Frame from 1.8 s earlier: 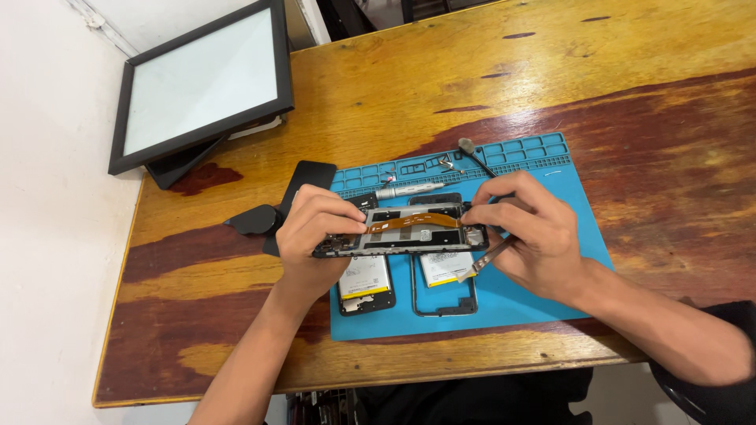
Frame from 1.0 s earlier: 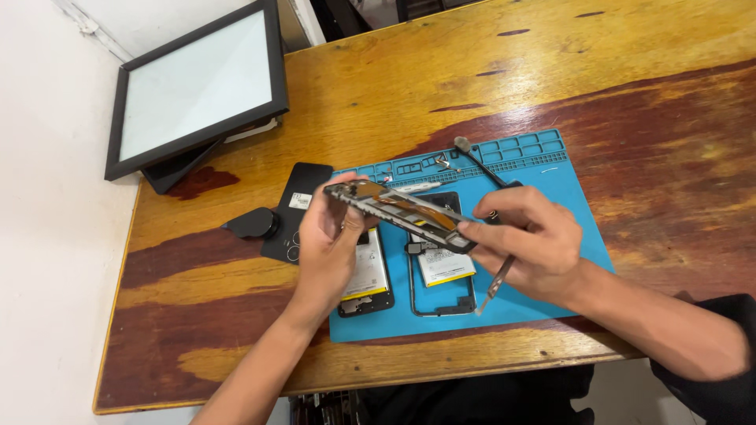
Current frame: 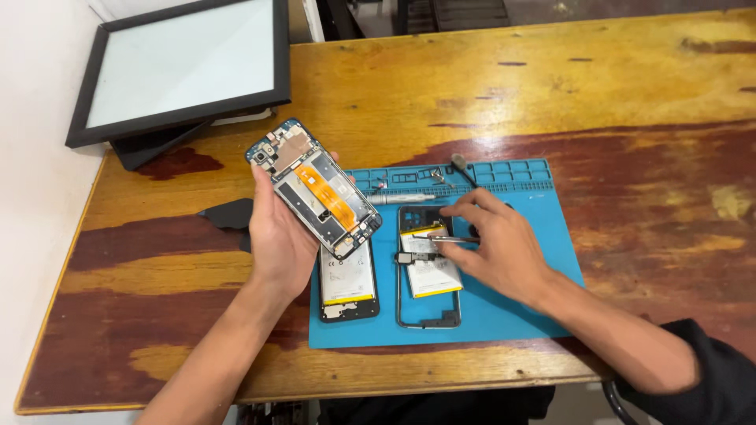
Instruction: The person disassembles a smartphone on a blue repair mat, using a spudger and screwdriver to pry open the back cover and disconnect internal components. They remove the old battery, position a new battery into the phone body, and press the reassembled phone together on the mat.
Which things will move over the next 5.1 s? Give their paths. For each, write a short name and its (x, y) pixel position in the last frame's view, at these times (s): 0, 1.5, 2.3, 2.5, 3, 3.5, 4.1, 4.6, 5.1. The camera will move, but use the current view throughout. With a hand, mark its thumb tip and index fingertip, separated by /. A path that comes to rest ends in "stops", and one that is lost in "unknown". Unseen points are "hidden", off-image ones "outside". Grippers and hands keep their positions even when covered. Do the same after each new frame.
opened smartphone body: (313, 189) (397, 263) (402, 259) (400, 254) (388, 245) (391, 239) (396, 303) (404, 299) (408, 297)
white battery with yellow edges: (430, 261) (430, 272) (405, 278) (402, 275) (391, 265) (398, 257) (418, 312) (426, 303) (431, 301)
thin metal spudger: (449, 238) (503, 226) (435, 273) (435, 274) (454, 252) (448, 258) (437, 252) (445, 241) (439, 238)
left hand: (253, 168)/(315, 147) (378, 227)/(406, 212) (400, 248)/(414, 229) (398, 245)/(408, 224) (383, 235)/(395, 218) (391, 247)/(393, 211) (367, 262)/(359, 236) (363, 270)/(368, 264) (368, 277)/(371, 267)
right hand: (438, 245)/(445, 215) (451, 234)/(458, 228) (413, 288)/(420, 235) (411, 287)/(419, 238) (424, 263)/(434, 223) (420, 264)/(411, 243) (431, 271)/(403, 276) (434, 249)/(414, 268) (430, 253)/(411, 272)

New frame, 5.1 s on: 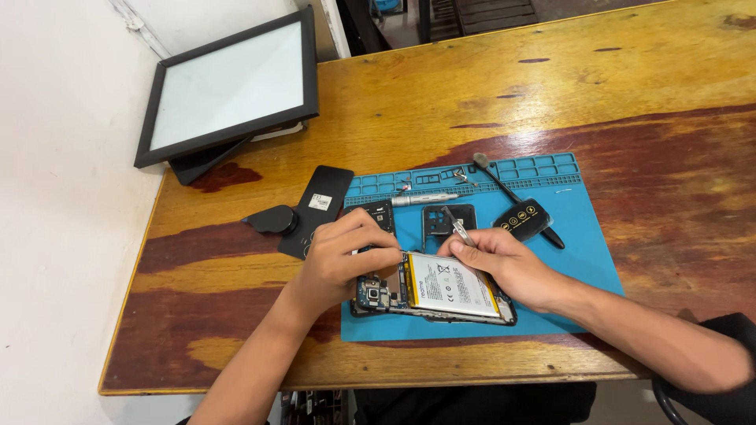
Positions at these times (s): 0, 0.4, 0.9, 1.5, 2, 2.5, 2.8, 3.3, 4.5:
opened smartphone body: (432, 286) (433, 285) (432, 284) (433, 283) (433, 285) (436, 286) (435, 284) (433, 282) (352, 190)
white battery with yellow edges: (451, 286) (451, 284) (451, 284) (450, 282) (451, 284) (453, 285) (452, 283) (450, 281) (362, 198)
left hand: (393, 267)/(394, 256) (393, 262)/(397, 254) (402, 259)/(394, 248) (401, 266)/(399, 250) (398, 266)/(398, 254) (404, 273)/(399, 258) (400, 271)/(401, 255) (404, 266)/(399, 250) (345, 188)/(350, 176)
right hand: (453, 244)/(436, 265) (453, 246)/(436, 265) (453, 245)/(436, 263) (452, 245)/(436, 261) (451, 246)/(435, 264) (449, 250)/(434, 269) (448, 251)/(435, 272) (448, 249)/(433, 267) (462, 247)/(485, 258)

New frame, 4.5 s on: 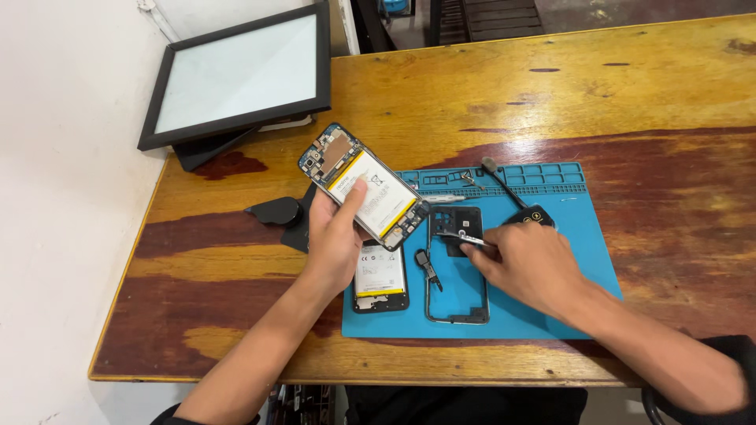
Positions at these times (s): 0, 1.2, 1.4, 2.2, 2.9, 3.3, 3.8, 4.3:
opened smartphone body: (364, 187) (397, 197) (418, 218) (414, 218) (417, 208) (417, 210) (414, 206) (415, 204)
white battery with yellow edges: (373, 195) (406, 201) (422, 227) (425, 235) (425, 219) (425, 221) (424, 216) (425, 214)
black phone rear frame: (457, 264) (457, 240) (466, 235) (436, 239) (419, 203) stops
thin metal spudger: (470, 238) (539, 286) (517, 262) (487, 232) (498, 224) (497, 220) (495, 214) (493, 208)
left hand: (357, 183)/(362, 172) (346, 183)/(397, 177) (360, 193)/(419, 192) (394, 206)/(416, 201) (371, 197)/(419, 197) (367, 197)/(413, 196) (378, 202)/(409, 197) (365, 192)/(414, 193)
right hand: (469, 250)/(491, 262) (509, 241)/(513, 219) (492, 228)/(488, 202) (460, 236)/(464, 210) (474, 222)/(471, 226) (472, 220)/(469, 216) (468, 219)/(462, 234) (475, 217)/(459, 231)

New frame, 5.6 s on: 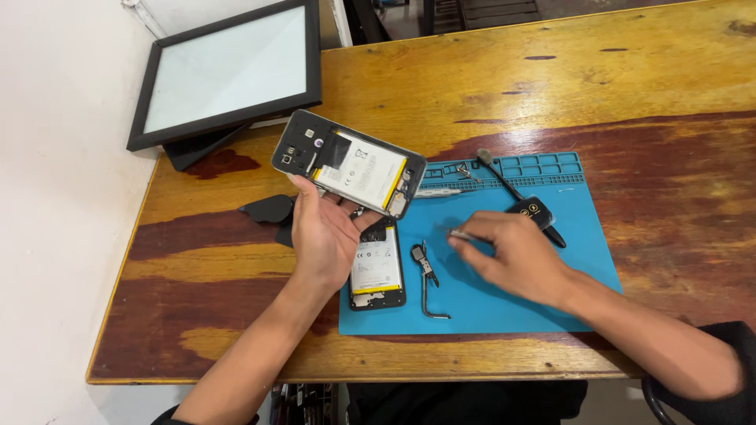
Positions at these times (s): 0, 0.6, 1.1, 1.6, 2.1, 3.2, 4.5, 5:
opened smartphone body: (350, 164) (356, 168) (400, 191) (412, 200) (415, 200) (404, 191) stops
white battery with yellow edges: (361, 170) (370, 175) (410, 202) (423, 210) (424, 207) (411, 199) stops
black phone rear frame: (350, 164) (356, 168) (400, 191) (412, 200) (415, 200) (404, 191) stops
thin metal spudger: (470, 237) (471, 237) (490, 231) (491, 220) (487, 218) (495, 205) stops
small black speaker module: (424, 263) (434, 231) (458, 243) (457, 239) (457, 240) (455, 227) stops
left hand: (294, 175)/(340, 157) (305, 175)/(348, 162) (356, 190)/(394, 186) (392, 201)/(407, 190) (434, 250)/(393, 171) (425, 239)/(386, 175) (422, 239)/(378, 167) (429, 240)/(382, 167)
right hand: (453, 245)/(451, 238) (452, 241)/(456, 238) (466, 230)/(457, 224) (467, 221)/(457, 222) (464, 225)/(453, 220) (465, 220)/(460, 200) (466, 219)/(460, 204) (465, 220)/(458, 206)

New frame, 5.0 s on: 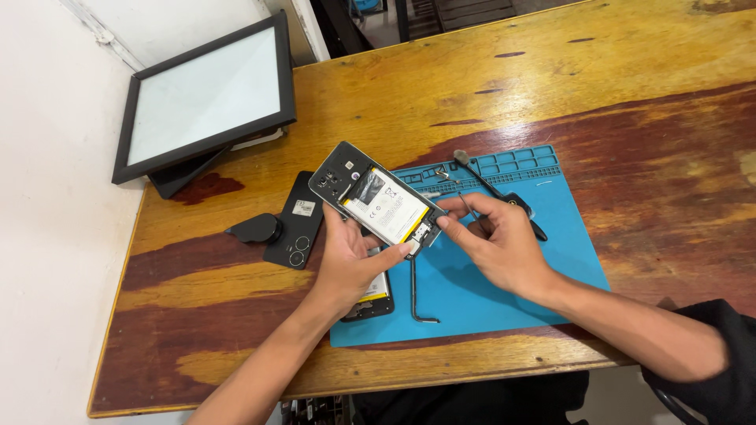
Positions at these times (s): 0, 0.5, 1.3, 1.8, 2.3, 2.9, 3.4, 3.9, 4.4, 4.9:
opened smartphone body: (378, 199) (377, 200) (376, 198) (376, 198) (374, 200) (373, 208) (374, 207) (378, 203) (391, 212) (410, 209)
white battery with yellow edges: (387, 208) (385, 207) (387, 207) (388, 208) (385, 211) (386, 217) (385, 218) (389, 212) (407, 217) (425, 212)
black phone rear frame: (378, 199) (377, 200) (376, 198) (376, 198) (374, 200) (373, 208) (374, 207) (378, 203) (391, 212) (410, 209)
thin metal spudger: (470, 209) (469, 212) (470, 206) (476, 209) (465, 218) (466, 224) (466, 211) (463, 208) (472, 190) (489, 176)
small black speaker module: (424, 233) (424, 232) (425, 233) (426, 234) (424, 237) (423, 243) (422, 245) (426, 243) (449, 237) (471, 225)
left hand: (408, 247)/(357, 180) (407, 245)/(354, 179) (407, 247)/(349, 178) (408, 247)/(354, 180) (410, 250)/(356, 183) (420, 258)/(363, 192) (417, 257)/(364, 193) (413, 252)/(364, 182) (334, 198)/(373, 215) (330, 201)/(382, 219)
right hand: (443, 223)/(436, 210) (442, 226)/(441, 214) (444, 222)/(444, 213) (448, 219)/(450, 210) (440, 227)/(447, 221) (440, 229)/(461, 233) (435, 234)/(426, 219) (441, 228)/(433, 230) (458, 199)/(445, 212) (482, 182)/(462, 193)

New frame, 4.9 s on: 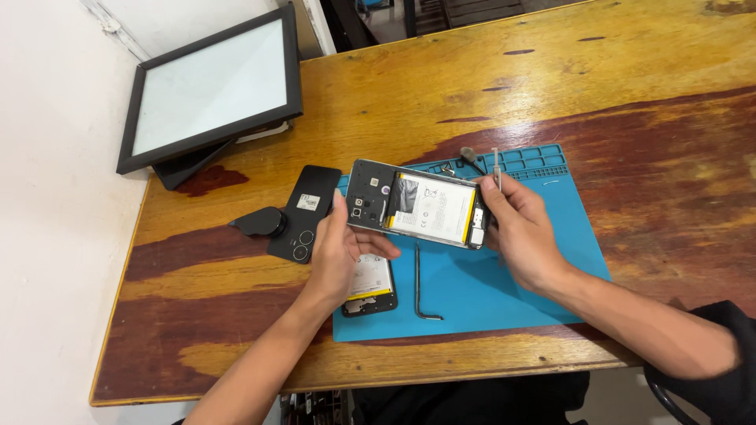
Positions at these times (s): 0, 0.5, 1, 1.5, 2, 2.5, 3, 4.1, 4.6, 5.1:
opened smartphone body: (417, 205) (425, 194) (416, 207) (418, 199) (435, 195) (446, 210) (456, 221) (456, 205) (458, 192) (457, 193)
white battery with yellow edges: (432, 209) (440, 194) (430, 204) (430, 199) (449, 196) (454, 212) (464, 224) (467, 204) (473, 191) (465, 191)
black phone rear frame: (417, 205) (425, 194) (416, 207) (418, 199) (435, 195) (446, 210) (456, 221) (456, 205) (458, 192) (457, 193)
thin metal spudger: (497, 175) (499, 263) hidden hidden hidden hidden hidden hidden (523, 249) (524, 258)
small black speaker module: (478, 223) (487, 196) (479, 202) (477, 208) (499, 207) hidden hidden (515, 203) hidden hidden
left hand: (337, 195)/(388, 215) (345, 195)/(385, 196) (340, 193)/(379, 216) (355, 160)/(376, 186) (395, 156)/(388, 185) (403, 173)/(393, 207) (436, 191)/(404, 218) (392, 181)/(406, 176) (460, 234)/(413, 161) (417, 208)/(423, 190)
right hand: (490, 181)/(469, 191) (499, 176)/(466, 201) (491, 183)/(461, 209) (485, 181)/(453, 199) (500, 166)/(480, 194) (490, 171)/(488, 200) (481, 188)/(493, 212) (506, 148)/(500, 164) (507, 168)/(496, 146) (498, 170)/(474, 178)

